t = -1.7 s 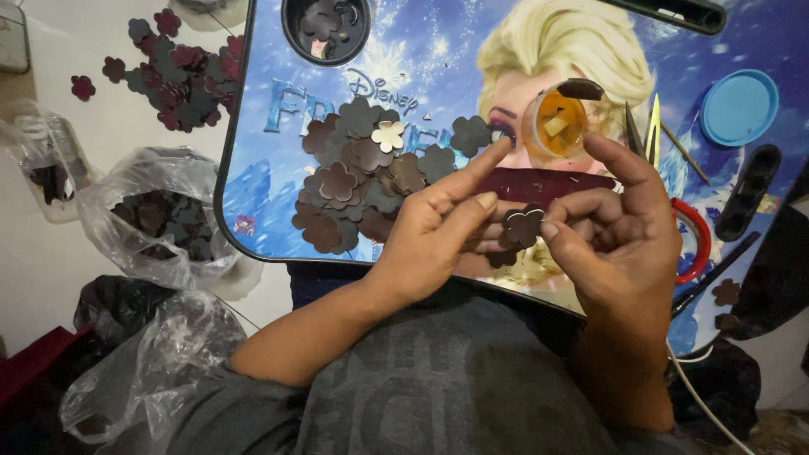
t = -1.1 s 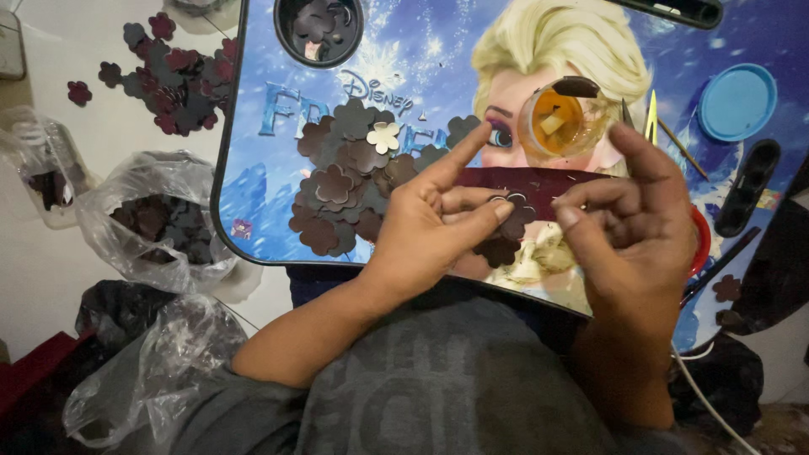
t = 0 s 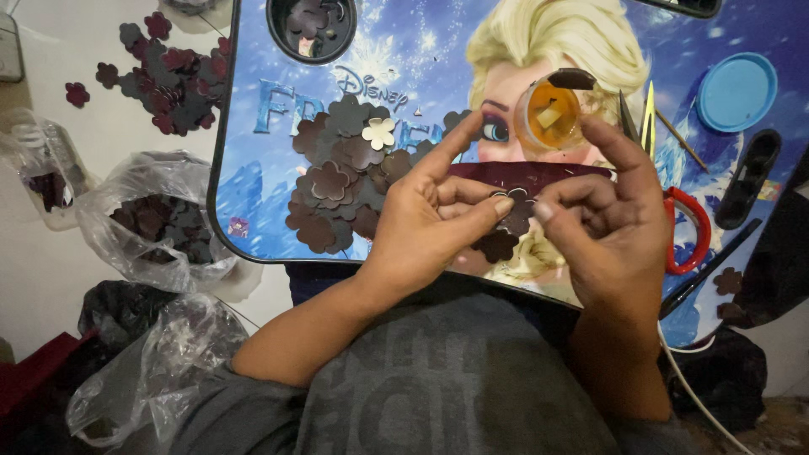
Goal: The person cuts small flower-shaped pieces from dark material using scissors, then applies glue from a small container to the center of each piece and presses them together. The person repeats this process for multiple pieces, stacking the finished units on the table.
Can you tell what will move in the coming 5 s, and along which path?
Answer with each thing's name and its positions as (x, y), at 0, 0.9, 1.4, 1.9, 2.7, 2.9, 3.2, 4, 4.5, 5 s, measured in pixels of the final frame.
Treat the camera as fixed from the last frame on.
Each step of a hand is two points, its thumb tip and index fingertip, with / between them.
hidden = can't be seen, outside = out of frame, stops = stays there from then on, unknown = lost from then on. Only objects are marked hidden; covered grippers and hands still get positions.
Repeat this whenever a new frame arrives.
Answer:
dark brown flower piece: (516, 211) (518, 203) (518, 200) (511, 201) (512, 202) (514, 199) (519, 202) (541, 214) (529, 221) (527, 225)
left hand: (500, 207)/(471, 119) (502, 208)/(471, 112) (506, 207)/(471, 107) (501, 207)/(501, 135) (497, 193)/(500, 137) (501, 196)/(501, 134) (494, 190)/(501, 137) (491, 194)/(500, 146) (495, 203)/(506, 150) (496, 209)/(507, 149)
right hand: (545, 204)/(595, 126) (565, 201)/(620, 120) (534, 215)/(649, 137) (522, 208)/(611, 144) (531, 197)/(582, 162) (528, 198)/(580, 162) (534, 199)/(600, 161) (563, 218)/(619, 123) (548, 220)/(625, 111) (550, 225)/(639, 106)

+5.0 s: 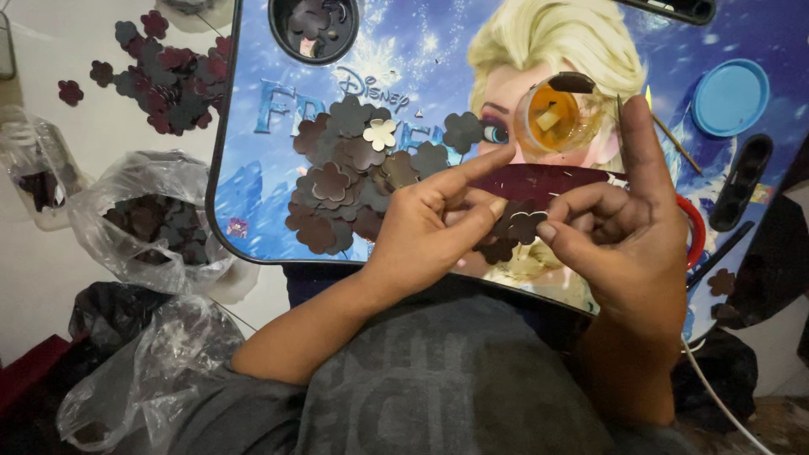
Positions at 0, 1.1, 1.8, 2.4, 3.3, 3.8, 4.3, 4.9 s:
dark brown flower piece: (526, 226) (519, 224) (514, 215) (519, 215) (509, 209) (510, 206) (523, 198) (522, 200)
left hand: (495, 210)/(506, 151) (501, 205)/(499, 143) (497, 208)/(488, 136) (499, 210)/(489, 139) (499, 208)/(489, 136) (504, 208)/(490, 135) (480, 182)/(481, 129) (504, 206)/(497, 139)
right hand: (549, 227)/(636, 110) (538, 221)/(628, 108) (550, 221)/(626, 122) (529, 222)/(618, 117) (562, 200)/(633, 108) (515, 218)/(596, 115) (534, 203)/(588, 109) (534, 208)/(593, 109)

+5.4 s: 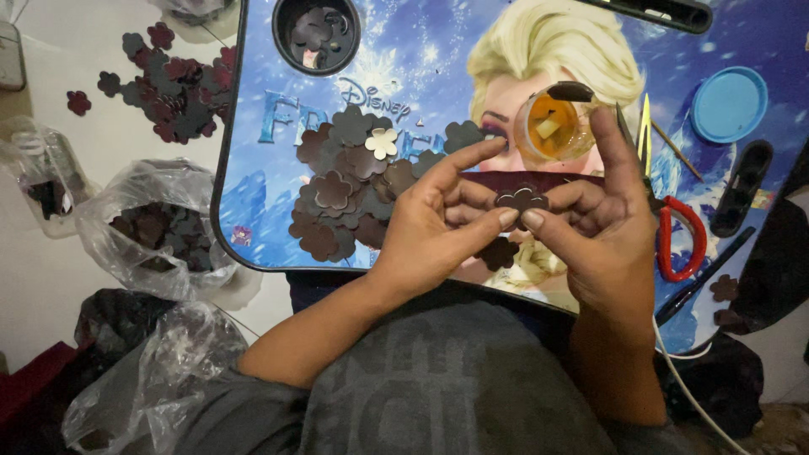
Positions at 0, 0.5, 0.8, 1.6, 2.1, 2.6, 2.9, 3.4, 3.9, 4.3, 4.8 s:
dark brown flower piece: (521, 206) (517, 211) (516, 211) (505, 205) (463, 162) (420, 119) stops
round blue lid: (729, 105) (729, 105) (729, 105) (729, 105) (711, 107) (625, 105) (601, 108) (572, 128) (555, 121) stops
left hand: (506, 220)/(496, 146) (506, 222)/(497, 149) (507, 221)/(499, 145) (493, 206)/(489, 145) (441, 122)/(432, 59) (547, 177)/(548, 45) (558, 162)/(544, 32) (542, 166)/(525, 38) (542, 167)/(520, 39) (556, 170)/(549, 69) (561, 162)/(550, 72)
right hand: (530, 214)/(599, 117) (527, 214)/(597, 115) (528, 215)/(600, 116) (528, 233)/(627, 137) (665, 136)/(806, 60) (603, 146)/(707, 38) (567, 149)/(662, 21) (594, 102)/(599, 66) (571, 83)/(574, 74) (566, 83)/(573, 78) (574, 76)/(564, 72)

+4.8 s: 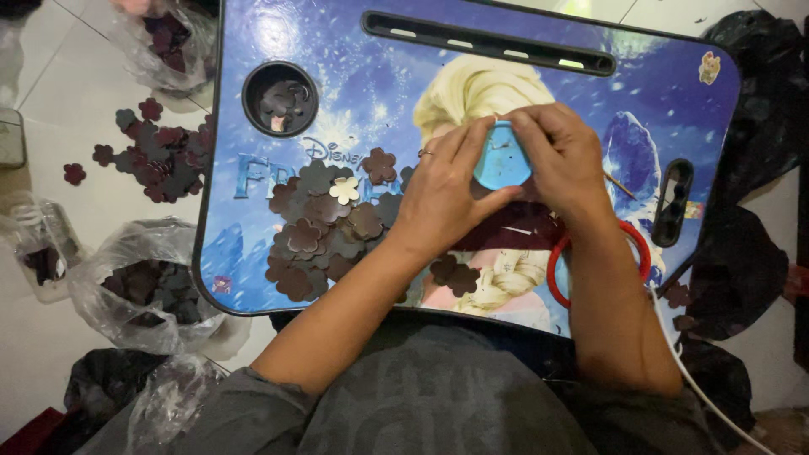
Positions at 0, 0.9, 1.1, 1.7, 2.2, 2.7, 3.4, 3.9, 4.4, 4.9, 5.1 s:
right hand: (514, 116)/(506, 114) (534, 154)/(520, 143) (552, 153)/(540, 140) (555, 158)/(541, 142) (542, 180)/(538, 163) (553, 193)/(544, 181) (547, 160)/(533, 150) (587, 152)/(573, 144) (528, 189)/(521, 155) (533, 204)/(527, 175) (536, 207)/(528, 177)

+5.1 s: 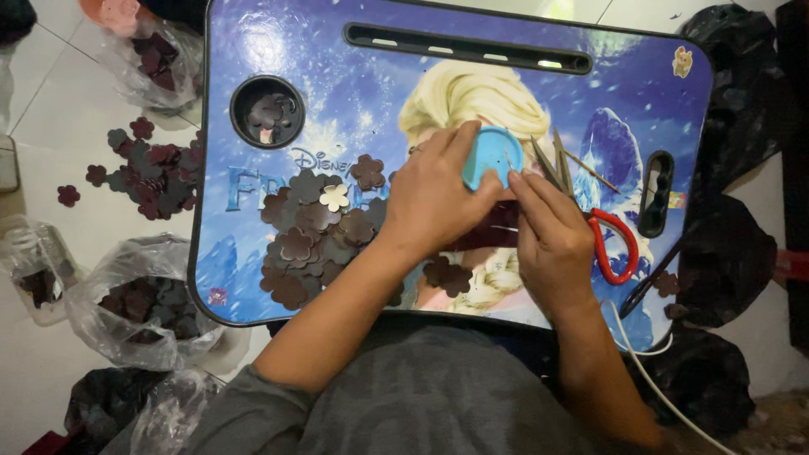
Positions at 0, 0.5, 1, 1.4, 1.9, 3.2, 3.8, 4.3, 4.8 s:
dark brown flower piece: (368, 172) (368, 172) (368, 172) (368, 172) (368, 172) (368, 172) (417, 213) (405, 192) (405, 190)
round blue lid: (493, 159) (494, 159) (496, 160) (494, 162) (503, 155) (639, 122) stops
small clear glue jar: (490, 164) (492, 164) (495, 165) (493, 165) (498, 160) (619, 131) stops
left hand: (500, 176)/(475, 119) (512, 166)/(479, 128) (510, 166)/(494, 127) (479, 154)/(495, 119) (399, 137)/(393, 100) (390, 176)/(370, 154) (420, 223)/(396, 173) (401, 202)/(399, 175) (403, 194)/(397, 163)
right hand: (524, 204)/(515, 176) (528, 217)/(515, 179) (565, 210)/(549, 193) (547, 194)/(536, 178) (468, 183)/(557, 88) (456, 212)/(507, 131) (439, 211)/(452, 133) (427, 209)/(451, 122) (417, 237)/(448, 125)

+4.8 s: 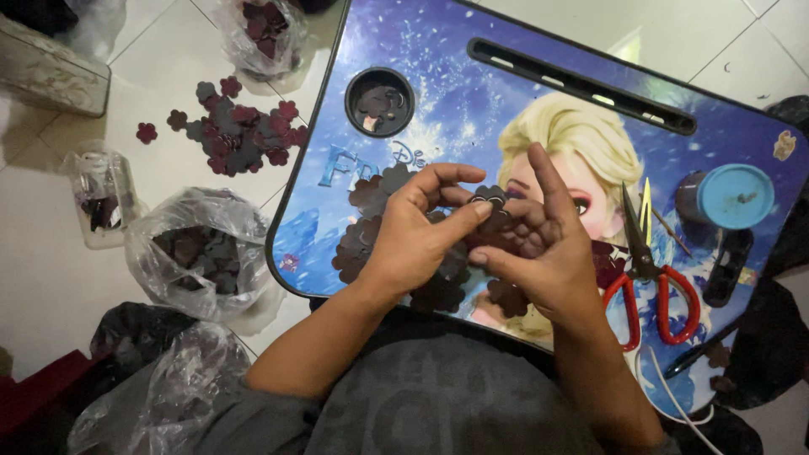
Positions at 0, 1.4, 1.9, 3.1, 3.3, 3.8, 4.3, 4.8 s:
shiny flower piece: (421, 196) (421, 196) (423, 195) (512, 287) (502, 286) hidden hidden hidden
left hand: (482, 209)/(480, 178) (317, 12)/outside (426, 194)/(420, 180) (486, 286)/(487, 259) (477, 287)/(486, 277) (490, 294)/(501, 262) (374, 159)/(362, 150) (375, 79)/(374, 56)
right hand: (485, 253)/(538, 155) (515, 246)/(567, 175) (510, 219)/(534, 158) (523, 290)/(575, 219) (508, 300)/(565, 246) (610, 299)/(682, 255) (720, 358)/(797, 347) (646, 286)/(729, 269)

